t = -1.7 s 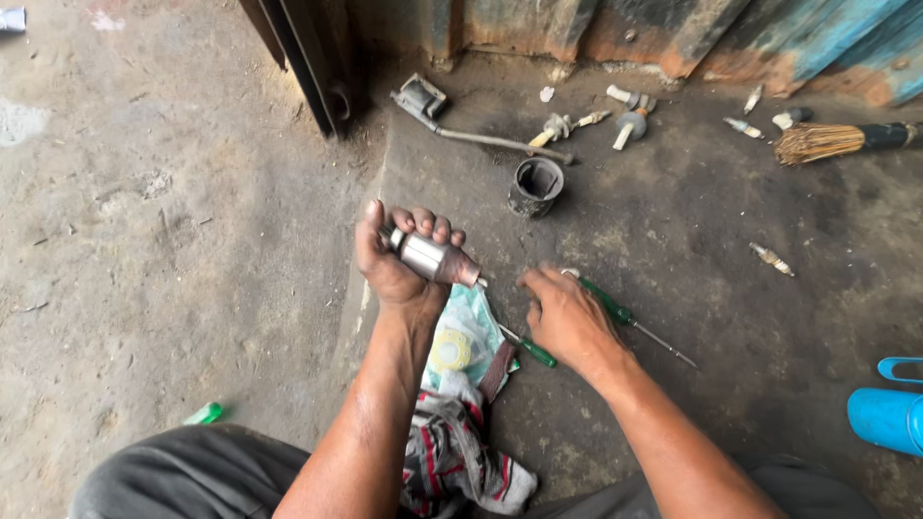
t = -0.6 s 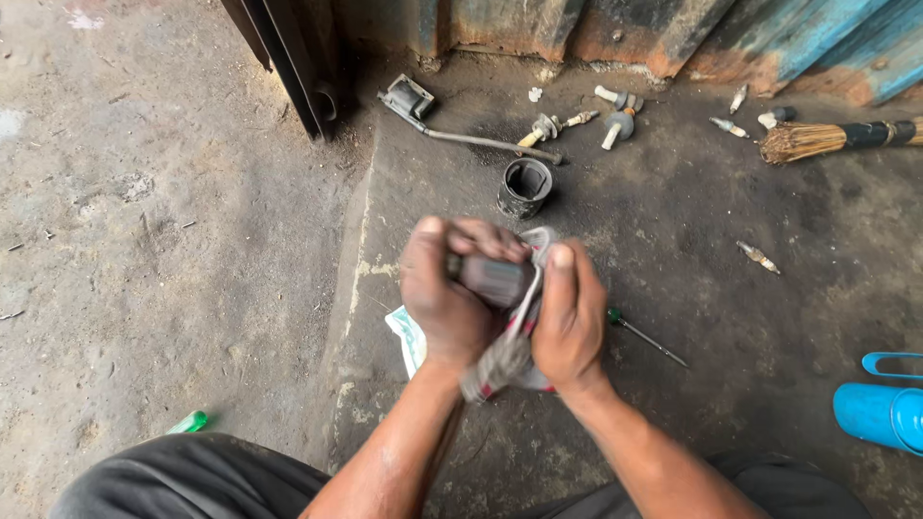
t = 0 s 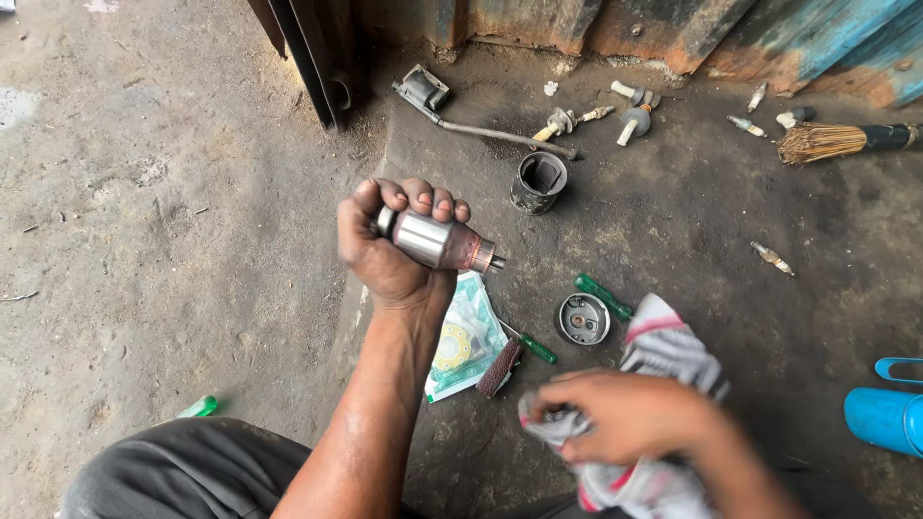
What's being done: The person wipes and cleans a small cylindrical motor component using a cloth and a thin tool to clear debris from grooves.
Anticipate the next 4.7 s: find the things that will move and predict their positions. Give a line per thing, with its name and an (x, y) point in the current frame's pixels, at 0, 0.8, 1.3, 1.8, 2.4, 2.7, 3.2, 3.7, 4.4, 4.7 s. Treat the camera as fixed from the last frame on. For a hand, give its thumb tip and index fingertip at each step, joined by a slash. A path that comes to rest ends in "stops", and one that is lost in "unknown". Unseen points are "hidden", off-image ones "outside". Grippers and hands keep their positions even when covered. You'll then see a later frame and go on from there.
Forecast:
cylindrical metal motor armature: (434, 241) (495, 253) (460, 282) (462, 277) (463, 275) (465, 269) (457, 264) stops
grey, black and red patterned cloth: (649, 411) (557, 430) stops
folded reddish-brown sandpaper strip: (499, 368) (548, 277) (548, 296) (510, 292) (482, 271) (479, 263) (482, 255) (486, 272) (482, 271) (480, 260)
left hand: (366, 189)/(396, 201) (454, 208)/(472, 218) (482, 302)/(460, 262) (476, 291)/(457, 255) (469, 288)/(458, 254) (474, 281)/(463, 249) (472, 272)/(463, 237) (469, 269)/(459, 233) (469, 272)/(460, 236) (469, 278)/(463, 241)
right hand: (572, 457)/(548, 417) (542, 260)/(536, 259) (548, 270)/(531, 257) (503, 263)/(508, 268) (474, 245)/(477, 251) (479, 240)/(482, 249) (479, 225)/(484, 228) (484, 243)/(493, 247) (482, 244)/(490, 244) (478, 233)/(489, 236)

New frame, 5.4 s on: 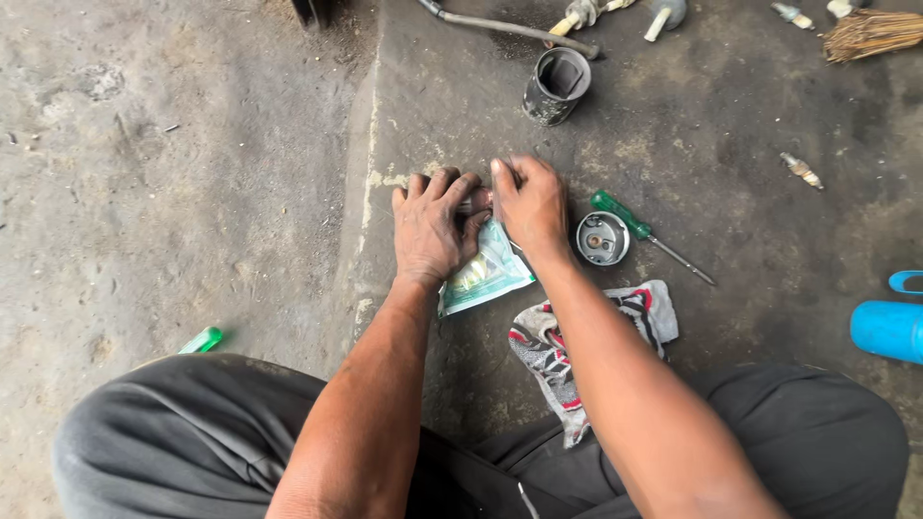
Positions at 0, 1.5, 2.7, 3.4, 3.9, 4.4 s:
folded reddish-brown sandpaper strip: (498, 195) (502, 219) (532, 221) (499, 194) (499, 198) (509, 207)
right hand: (498, 167)/(506, 175) (500, 185)/(512, 191) (533, 189)/(533, 193) (498, 170)/(508, 178) (499, 167)/(506, 180) (504, 182)/(507, 195)

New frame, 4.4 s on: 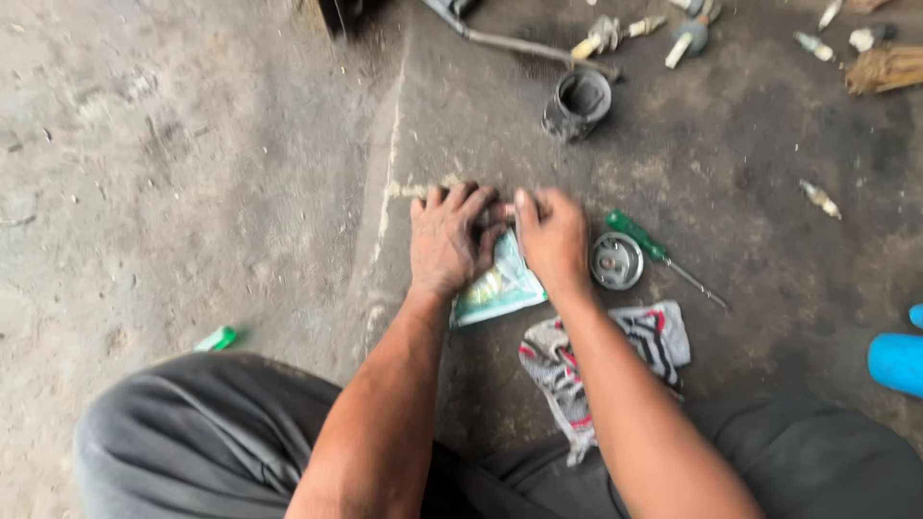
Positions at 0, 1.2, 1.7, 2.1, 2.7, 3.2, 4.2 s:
folded reddish-brown sandpaper strip: (519, 221) (509, 213) (501, 210) (499, 211) (514, 242) (507, 216) (508, 239)
right hand: (516, 196)/(518, 208) (505, 199)/(517, 202) (501, 177)/(513, 183) (501, 178)/(512, 187) (505, 213)/(515, 213) (508, 186)/(519, 188) (505, 203)/(520, 209)

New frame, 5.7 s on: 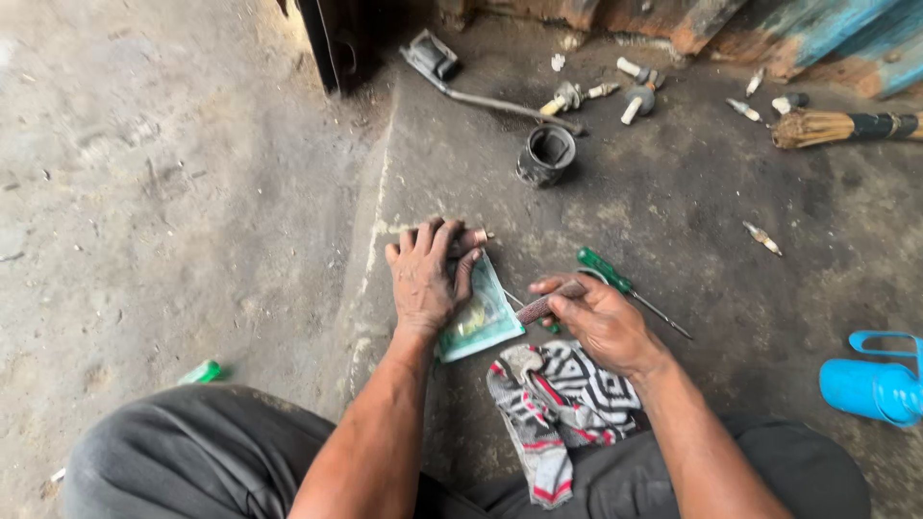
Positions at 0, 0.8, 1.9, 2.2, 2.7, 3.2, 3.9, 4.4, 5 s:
cylindrical metal motor armature: (466, 241) (466, 255) (464, 248) (470, 261) (467, 249) (453, 259) (472, 246) (466, 252) (463, 252)
folded reddish-brown sandpaper strip: (549, 301) (499, 255) (481, 245) (488, 271) (488, 246) (471, 232) (490, 244) (483, 235) (483, 229)
left hand: (478, 252)/(461, 217) (469, 277)/(454, 234) (470, 271)/(460, 233) (471, 268)/(463, 232) (472, 267)/(461, 230) (460, 267)/(457, 228) (475, 264)/(467, 225) stops
right hand: (555, 298)/(542, 285) (502, 244)/(501, 242) (481, 239)/(487, 233) (483, 246)/(489, 240) (485, 239)/(492, 234) (468, 214)/(473, 211) (486, 239)/(493, 236) (482, 232)/(489, 229) (482, 225)/(489, 222)

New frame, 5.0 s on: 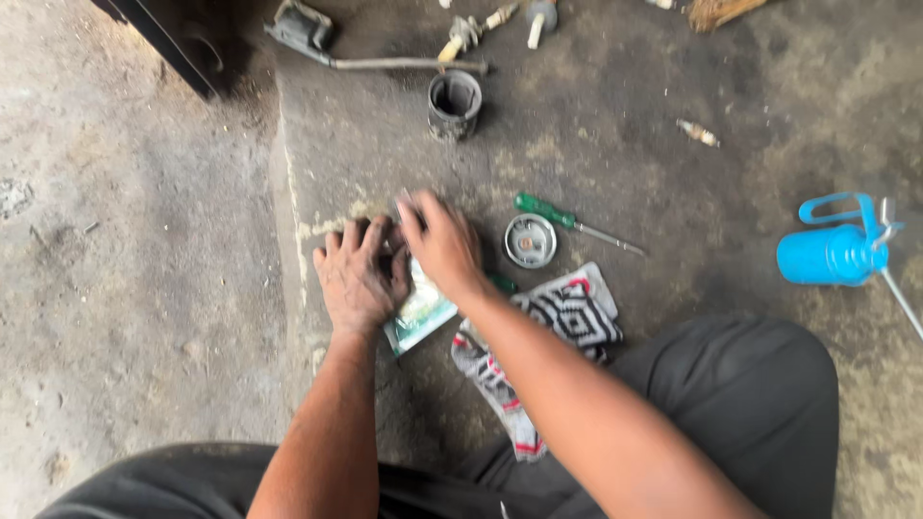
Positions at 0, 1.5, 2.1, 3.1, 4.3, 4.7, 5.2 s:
cylindrical metal motor armature: (394, 239) (396, 238) (433, 225) (406, 231) (429, 222) (416, 221) (430, 212)
grey, black and red patterned cloth: (551, 329) (551, 329) (530, 297) (467, 399) stops
folded reddish-brown sandpaper strip: (404, 211) hidden (471, 261) (471, 261) (472, 207) (467, 216) (452, 198)
left hand: (409, 251)/(390, 216) (406, 254)/(384, 220) (438, 255)/(435, 199) (404, 257)/(399, 200) (455, 239)/(420, 190) (441, 234)/(413, 206) (448, 231)/(425, 198)
right hand: (403, 206)/(412, 201) (448, 240)/(476, 216) (533, 227)/(529, 239) (470, 428)/(446, 410) (473, 190)/(468, 192) (480, 198)/(476, 195) (457, 178)/(459, 168)

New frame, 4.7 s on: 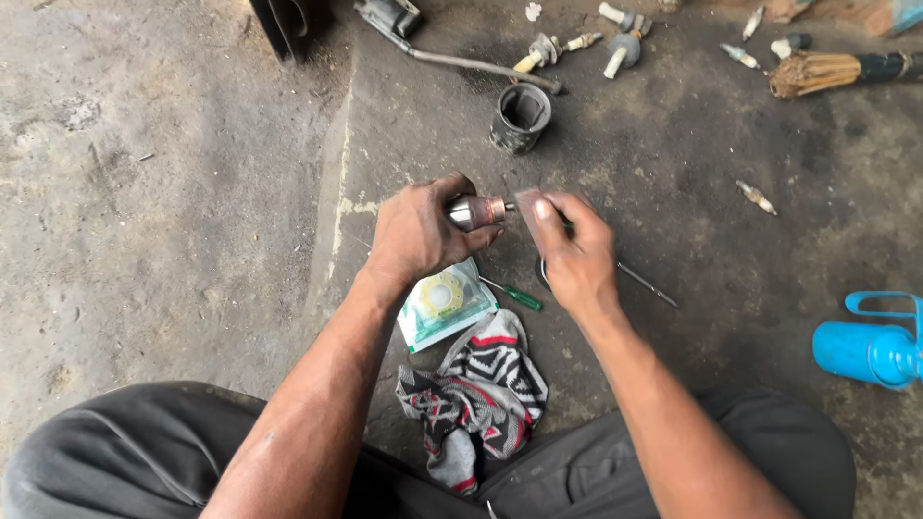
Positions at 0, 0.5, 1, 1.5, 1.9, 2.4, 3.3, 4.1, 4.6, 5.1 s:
cylindrical metal motor armature: (472, 213) (487, 208) (483, 222) (483, 213) (498, 226) (490, 218) (508, 225) (514, 237) (508, 221) (517, 234)
folded reddish-brown sandpaper strip: (534, 219) (525, 198) (520, 208) (524, 230) (531, 215) (529, 242) (539, 204) (554, 207) (542, 222) (548, 213)
left hand: (494, 232)/(471, 198) (501, 229)/(485, 193) (502, 243)/(482, 207) (506, 238)/(489, 205) (513, 240)/(497, 209) (508, 226)/(491, 201) (520, 243)/(502, 213) (519, 250)/(511, 204) stops
right hand: (539, 204)/(534, 201) (522, 180)/(524, 171) (513, 190)/(520, 181) (524, 198)/(528, 190) (528, 196)/(530, 191) (530, 205)/(535, 205) (537, 190)/(541, 189) (556, 179)/(559, 178) (548, 192)/(548, 195) (547, 188)/(549, 199)

